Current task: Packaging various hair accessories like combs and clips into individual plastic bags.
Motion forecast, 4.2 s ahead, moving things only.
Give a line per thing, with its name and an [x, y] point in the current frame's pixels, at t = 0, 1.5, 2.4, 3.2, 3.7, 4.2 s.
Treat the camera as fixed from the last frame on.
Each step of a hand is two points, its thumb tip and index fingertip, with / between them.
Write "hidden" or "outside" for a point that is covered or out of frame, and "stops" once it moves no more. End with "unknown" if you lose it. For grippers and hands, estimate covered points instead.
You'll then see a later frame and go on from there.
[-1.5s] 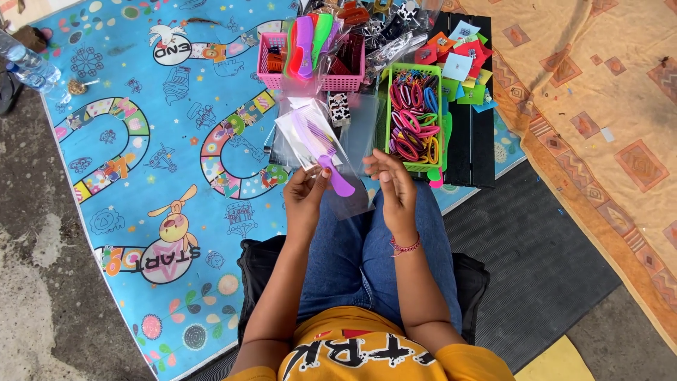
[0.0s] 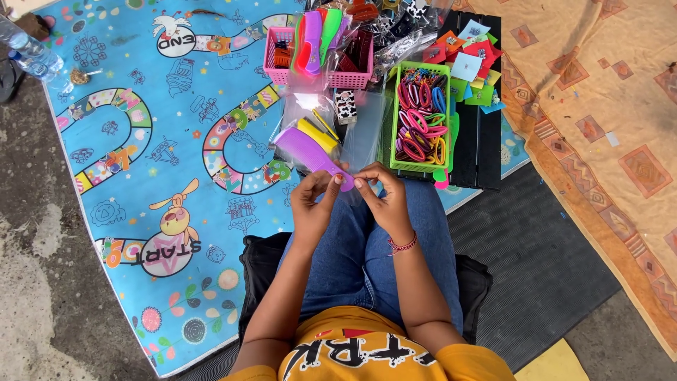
purple comb in clear bag: [315, 160] [321, 148] [308, 156] [315, 151] [315, 145] [292, 94]
left hand: [340, 178]/[337, 176] [348, 180]/[346, 176] [333, 181]/[332, 173] [331, 167]/[332, 167] [335, 172]/[331, 161] [312, 138]/[304, 129]
right hand: [354, 179]/[353, 179] [342, 191]/[350, 191] [343, 186]/[345, 181] [351, 178]/[354, 172] [354, 176]/[356, 173] [339, 181]/[332, 176]

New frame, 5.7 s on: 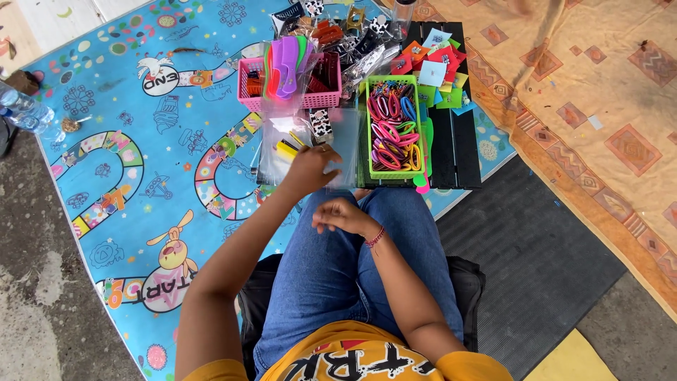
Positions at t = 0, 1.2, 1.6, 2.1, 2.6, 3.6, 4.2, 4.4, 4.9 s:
clear plastic bag: [343, 146] [341, 157] [328, 158] [298, 197] [299, 193] [299, 201] [301, 202] [301, 202] [308, 201]
left hand: [335, 172]/[339, 163] [336, 166]/[339, 164] [312, 157]/[317, 153] [266, 197]/[272, 198] [272, 208]/[266, 199] [259, 206]/[255, 201] [253, 211]/[261, 206] [260, 213]/[258, 205] [270, 212]/[269, 199]
right hand: [315, 214]/[311, 224] [317, 237]/[313, 245] [326, 199]/[310, 195] [337, 199]/[327, 191] [338, 192]/[334, 192] [335, 194]/[331, 194] [346, 185]/[340, 196] [347, 182]/[340, 197] [356, 178]/[354, 199]

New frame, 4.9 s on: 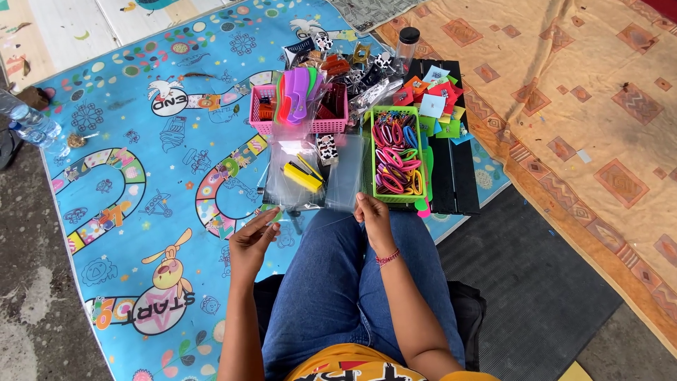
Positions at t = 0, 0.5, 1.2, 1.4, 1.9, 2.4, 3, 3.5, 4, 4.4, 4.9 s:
clear plastic bag: [312, 215] [311, 216] [308, 217] [309, 217] [307, 216] [308, 217] [307, 216] [306, 218] [310, 225] [321, 227] [327, 222]
left hand: [275, 225]/[274, 213] [271, 227]/[271, 212] [266, 229]/[267, 213] [267, 230]/[271, 215] [260, 230]/[263, 214] [269, 229]/[270, 214] [263, 230]/[266, 212] [257, 233]/[262, 217] [268, 240]/[277, 223] [291, 238]/[303, 224] [303, 233]/[311, 218]
right hand: [359, 194]/[357, 214] [356, 194]/[357, 218] [350, 198]/[354, 220] [348, 199]/[355, 221] [354, 195]/[357, 222] [351, 198]/[354, 219] [354, 197]/[356, 223] [351, 196]/[353, 223] [350, 200]/[355, 224] [382, 196]/[381, 212] [476, 183]/[471, 187]

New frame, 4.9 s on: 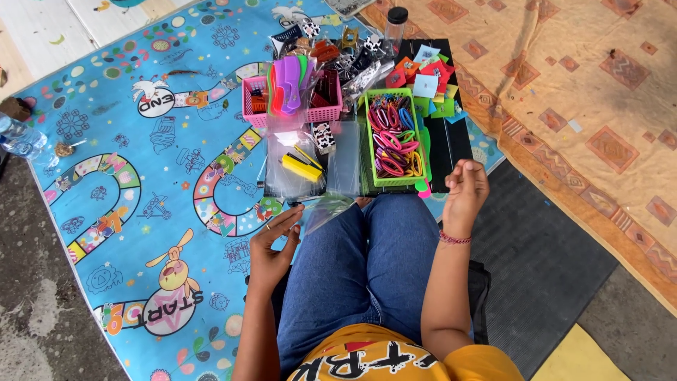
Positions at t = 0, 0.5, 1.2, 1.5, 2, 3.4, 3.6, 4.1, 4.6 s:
green plastic comb: [426, 152] [426, 152] [428, 152] [430, 153] [447, 148] [439, 152] [439, 152] [442, 151] [455, 146]
left hand: [296, 226]/[302, 211] [298, 224]/[305, 210] [301, 226]/[308, 212] [301, 227]/[308, 214] [297, 231]/[308, 214] [290, 236]/[304, 217] [288, 237]/[303, 218] [284, 239]/[301, 221] [279, 237]/[296, 219]
right hand: [467, 163]/[462, 167] [429, 166]/[433, 164] [424, 176]/[430, 165] [427, 170]/[431, 166] [446, 163]/[448, 157] [438, 169]/[439, 161] [440, 170]/[440, 162] [442, 170]/[444, 161] [455, 164]/[457, 155]

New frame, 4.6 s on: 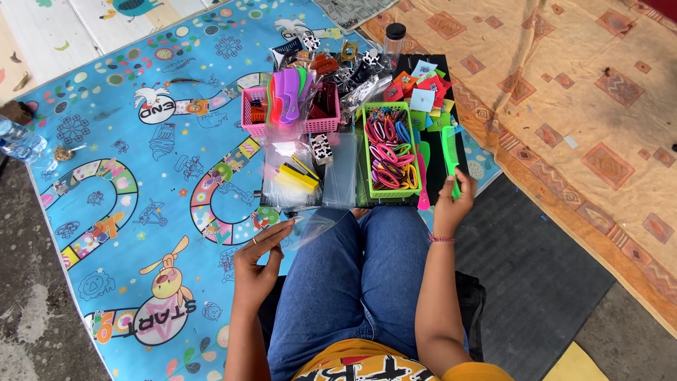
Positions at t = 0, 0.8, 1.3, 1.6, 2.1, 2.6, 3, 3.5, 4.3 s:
clear plastic bag: [312, 228] [320, 227] [321, 227] [316, 225] [325, 218] [326, 215] [327, 209] [326, 216] [328, 247]
green plastic comb: [451, 160] [337, 257] [337, 254] [337, 251] [323, 247] [323, 226] [326, 210] [326, 215] [331, 254]
left hand: [275, 246]/[292, 227] [303, 236]/[313, 219] [304, 235]/[312, 218] [297, 238]/[306, 217] [310, 241]/[321, 217] [311, 244]/[319, 221] [310, 247]/[322, 225] [306, 255]/[310, 228] [338, 266]/[333, 260]
right hand: [452, 177]/[455, 168] [348, 266]/[356, 263] [353, 264]/[359, 261] [351, 262]/[354, 260] [331, 261]/[320, 263] [319, 255]/[315, 240] [325, 238]/[318, 236] [322, 252]/[323, 234] [342, 237]/[347, 230]

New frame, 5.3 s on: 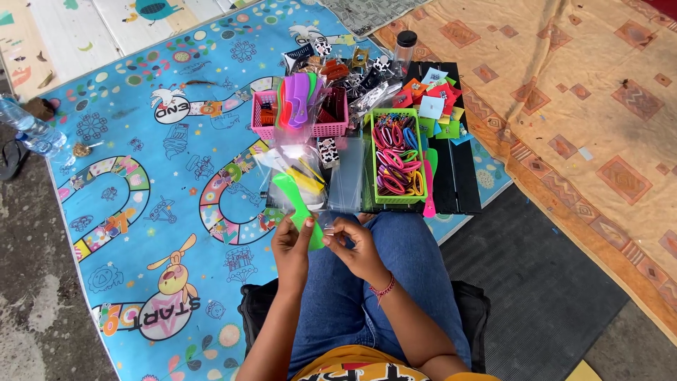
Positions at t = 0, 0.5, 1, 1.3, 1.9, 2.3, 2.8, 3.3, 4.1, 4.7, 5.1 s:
clear plastic bag: [295, 206] [306, 217] [338, 240] [340, 248] [345, 232] [308, 150] [305, 104] stops
green plastic comb: [299, 212] [310, 218] [338, 235] [339, 241] [346, 227] [310, 145] [305, 100] stops
clear plastic bag: hidden hidden hidden hidden hidden [349, 174] [349, 174] [349, 174] [349, 184] [340, 195] [329, 202]
left hand: [307, 219]/[310, 215] [292, 222]/[294, 219] [325, 246]/[322, 220] [343, 260]/[333, 226] [337, 252]/[339, 252] [285, 167]/[290, 165] [290, 116]/[287, 107] [339, 175]/[345, 162] [345, 198]/[346, 197] [318, 201]/[327, 204] [279, 217]/[293, 206]
right hand: [322, 238]/[330, 241] [336, 222]/[333, 221] [356, 212]/[347, 211] [361, 213]/[348, 209] [361, 204]/[355, 202] [369, 199]/[371, 185] [368, 198]/[365, 188] [371, 195]/[364, 188] [387, 194]/[377, 191] [363, 199]/[376, 171] [353, 204]/[355, 191]

